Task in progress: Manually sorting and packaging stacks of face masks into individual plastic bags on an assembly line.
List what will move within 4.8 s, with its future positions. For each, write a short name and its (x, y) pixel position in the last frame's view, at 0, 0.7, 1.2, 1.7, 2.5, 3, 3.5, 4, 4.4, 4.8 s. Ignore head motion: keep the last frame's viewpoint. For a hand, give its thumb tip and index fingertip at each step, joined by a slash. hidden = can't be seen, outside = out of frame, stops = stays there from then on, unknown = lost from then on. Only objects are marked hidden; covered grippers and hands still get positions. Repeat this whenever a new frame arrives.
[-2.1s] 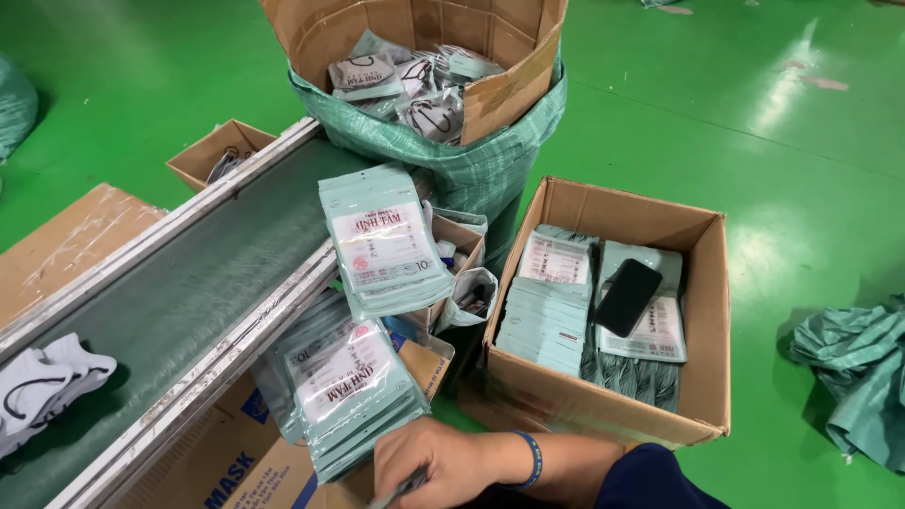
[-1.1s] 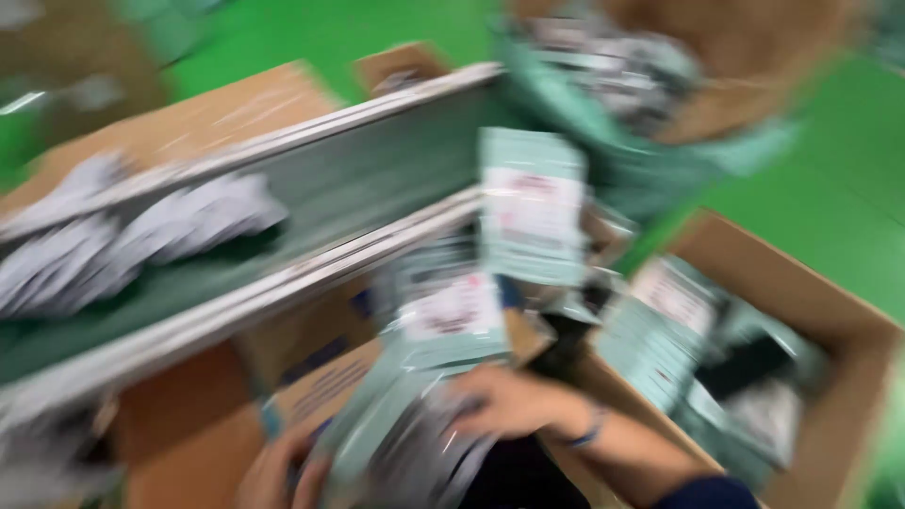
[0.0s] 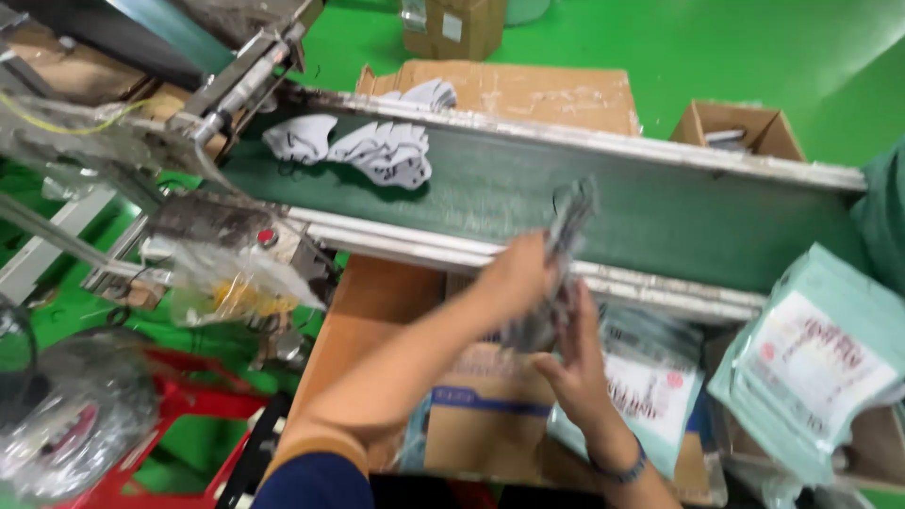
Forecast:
stack of gray face masks: (559, 269) (449, 428) (431, 434) (440, 450) outside outside (554, 443) (545, 413) (565, 417) (565, 405)
teal plastic mask bag: (639, 385) (639, 385) (639, 385) (639, 385) (640, 393) (642, 391) (639, 401) (628, 398) (602, 400) (584, 378)
left hand: (557, 254)/(546, 242) (458, 448)/(468, 402) (441, 440)/(432, 380) (435, 423)/(437, 384) outside/(567, 467) outside/(586, 476) (558, 417)/(569, 395) (532, 411)/(546, 387) (546, 400)/(558, 387) (538, 399)/(556, 386)
right hand: (539, 355)/(581, 291) (471, 444)/(493, 369) (443, 455)/(471, 370) (464, 444)/(465, 402) (620, 452)/(628, 440) (633, 424)/(626, 399) (609, 422)/(610, 390) (543, 436)/(551, 393) (550, 438)/(554, 395) (554, 447)/(561, 402)

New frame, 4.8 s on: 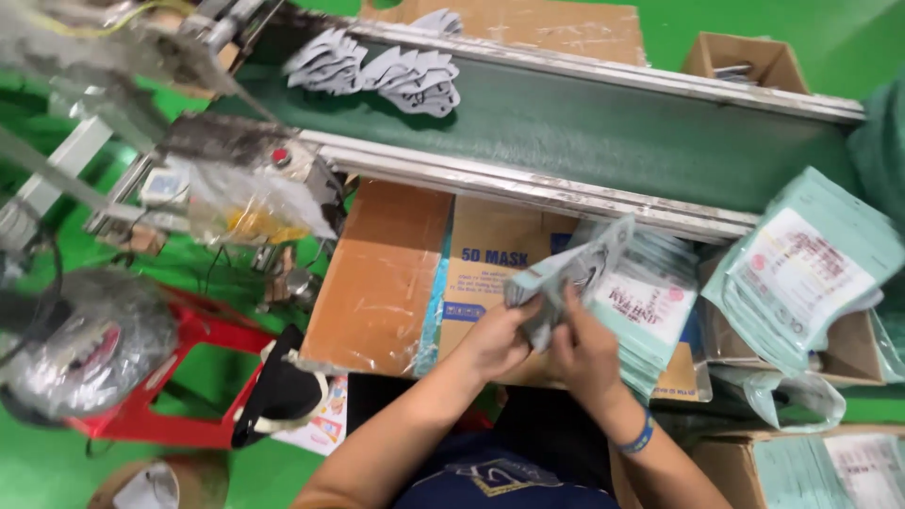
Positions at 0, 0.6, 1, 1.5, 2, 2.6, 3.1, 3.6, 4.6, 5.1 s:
stack of gray face masks: (563, 280) (536, 410) (557, 409) (530, 410) hidden hidden hidden hidden hidden hidden
teal plastic mask bag: (577, 271) (536, 394) (561, 397) (545, 400) hidden hidden hidden hidden hidden hidden
stack of gray face masks: (413, 79) (413, 79) (413, 79) (413, 79) (413, 79) (543, 105) (480, 259) (436, 316) (604, 395) (598, 397)
left hand: (536, 299)/(551, 287) (536, 427)/(551, 399) (529, 403)/(526, 368) (505, 393)/(511, 379) (496, 212)/(493, 177) (529, 125)/(523, 121) (461, 295)/(446, 207) (430, 335)/(432, 287) (585, 396)/(595, 346) (584, 405)/(587, 370)
right hand: (554, 333)/(557, 290) (565, 402)/(555, 384) (565, 384)/(564, 372) (557, 386)/(555, 376) unknown

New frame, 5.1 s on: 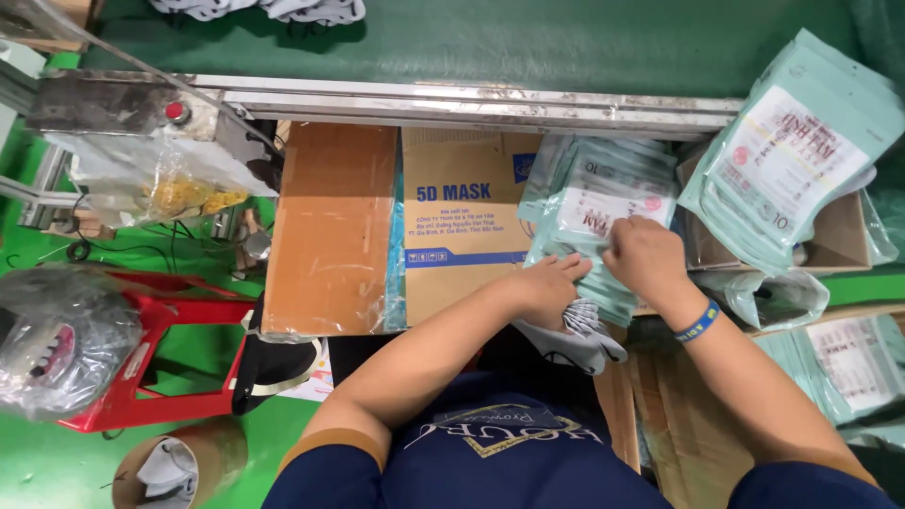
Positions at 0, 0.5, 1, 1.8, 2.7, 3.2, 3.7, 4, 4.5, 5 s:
stack of gray face masks: (577, 334) (560, 249) (545, 219) (534, 352) (587, 293) hidden hidden hidden hidden hidden
teal plastic mask bag: (608, 215) (605, 234) (576, 211) (534, 341) (584, 278) hidden hidden hidden hidden hidden
stack of gray face masks: (311, 10) (311, 10) (311, 10) (311, 10) (311, 10) outside outside (492, 105) (433, 269) (405, 261)
left hand: (565, 338)/(568, 303) (539, 259)/(555, 239) (523, 237)/(529, 218) (510, 325)/(499, 288) (484, 275)/(481, 247) (438, 49)/outside (452, 10)/outside (490, 161)/(477, 98) (430, 303)/(435, 263) (405, 293)/(394, 249)
right hand: (608, 256)/(615, 247) (607, 236)/(593, 221) (515, 263)/(513, 218) (551, 320)/(540, 313) (660, 254)/(649, 242) (759, 233)/(731, 241) (560, 205)/(553, 199) (448, 224)/(498, 132) (442, 288)/(450, 229) (412, 298)/(416, 251)

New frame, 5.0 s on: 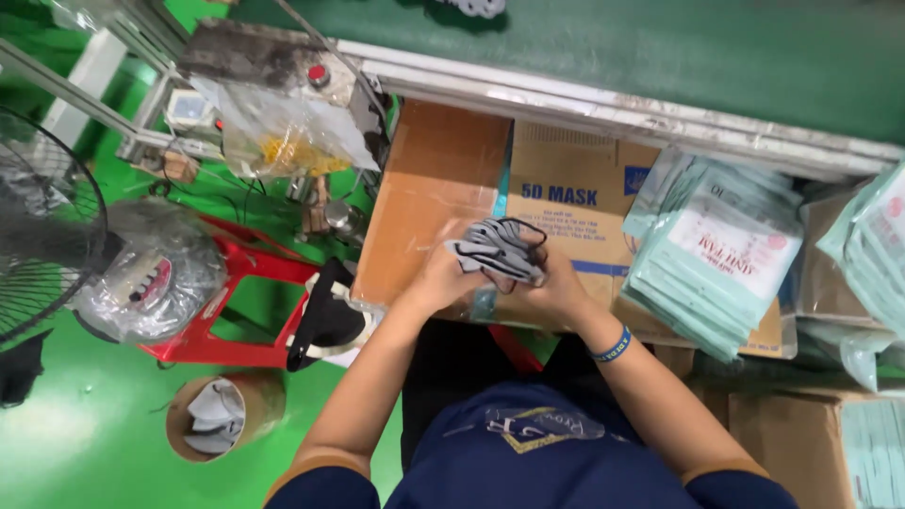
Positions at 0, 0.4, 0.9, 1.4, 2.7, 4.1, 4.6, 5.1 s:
stack of gray face masks: (499, 252) (495, 263) (525, 281) (514, 252) (691, 321) hidden hidden (704, 382)
teal plastic mask bag: (718, 247) (718, 247) (718, 247) (721, 239) (715, 236) (711, 376) (738, 395) (685, 357)
left hand: (493, 283)/(492, 239) (494, 299)/(485, 237) (505, 307)/(494, 266) (495, 287)/(519, 238) (657, 317)/(664, 292) unknown
right hand: (501, 289)/(510, 244) (506, 300)/(534, 220) (522, 309)/(522, 273) (685, 288)/(685, 272) (717, 246)/(703, 235) (663, 375)/(657, 354) (673, 367)/(671, 358) (669, 410)/(664, 366)

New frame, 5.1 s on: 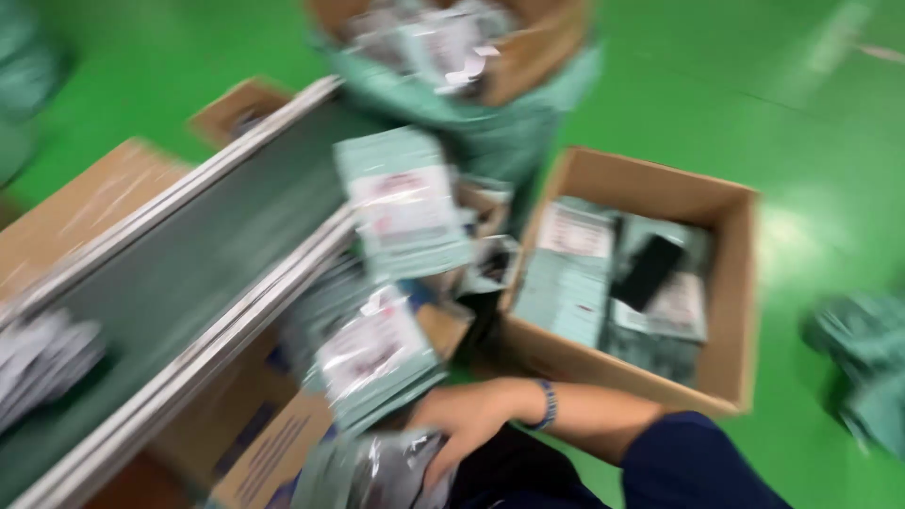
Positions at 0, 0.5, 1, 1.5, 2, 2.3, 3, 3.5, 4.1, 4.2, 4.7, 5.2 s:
stack of gray face masks: (42, 361) (42, 361) (85, 330) (214, 422) outside outside outside outside outside outside (389, 476) (382, 448)
teal plastic mask bag: (371, 353) (371, 353) (371, 353) (371, 353) (371, 353) (371, 353) (371, 353) (371, 353) (371, 353) (371, 353) (358, 361) (345, 372)
right hand: (434, 480)/(404, 457) (395, 320)/(382, 318) (399, 345)/(394, 347) (254, 466)/(218, 407) outside/(270, 499) outside/(310, 498) outside outside outside outside (395, 398)/(394, 390) (356, 382)/(336, 392)

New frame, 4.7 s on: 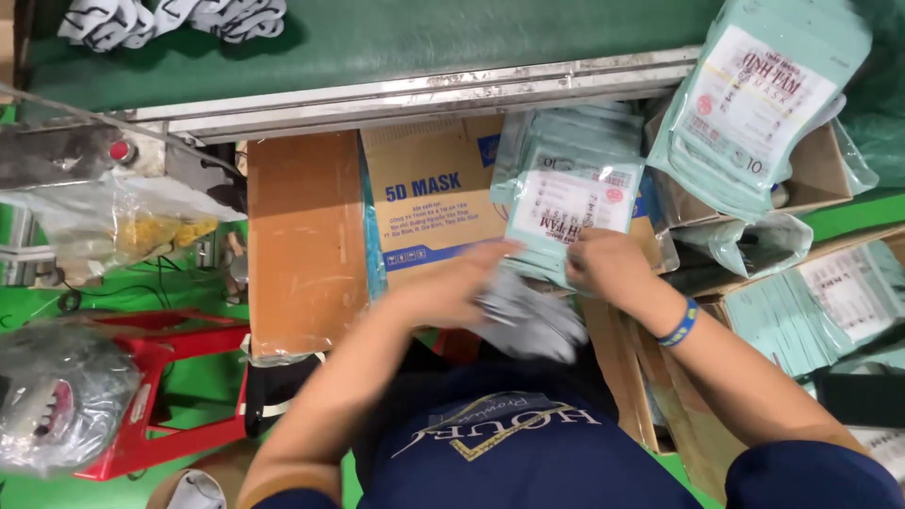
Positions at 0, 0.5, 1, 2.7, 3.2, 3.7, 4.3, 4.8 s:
stack of gray face masks: (526, 314) (544, 294) (512, 216) hidden hidden hidden hidden hidden
teal plastic mask bag: (573, 209) (577, 212) (549, 208) hidden hidden hidden hidden hidden
stack of gray face masks: (233, 17) (233, 17) (233, 17) outside (478, 30) (392, 210) (403, 262) (387, 275)
left hand: (475, 314)/(503, 266) (513, 299)/(531, 265) (504, 242)/(508, 226) (340, 52)/outside (478, 66)/(471, 75) (391, 233)/(365, 168) (396, 266)/(395, 238) (397, 303)/(377, 239)
right hand: (571, 266)/(575, 259) (580, 229)/(558, 220) (500, 270)/(498, 220) unknown

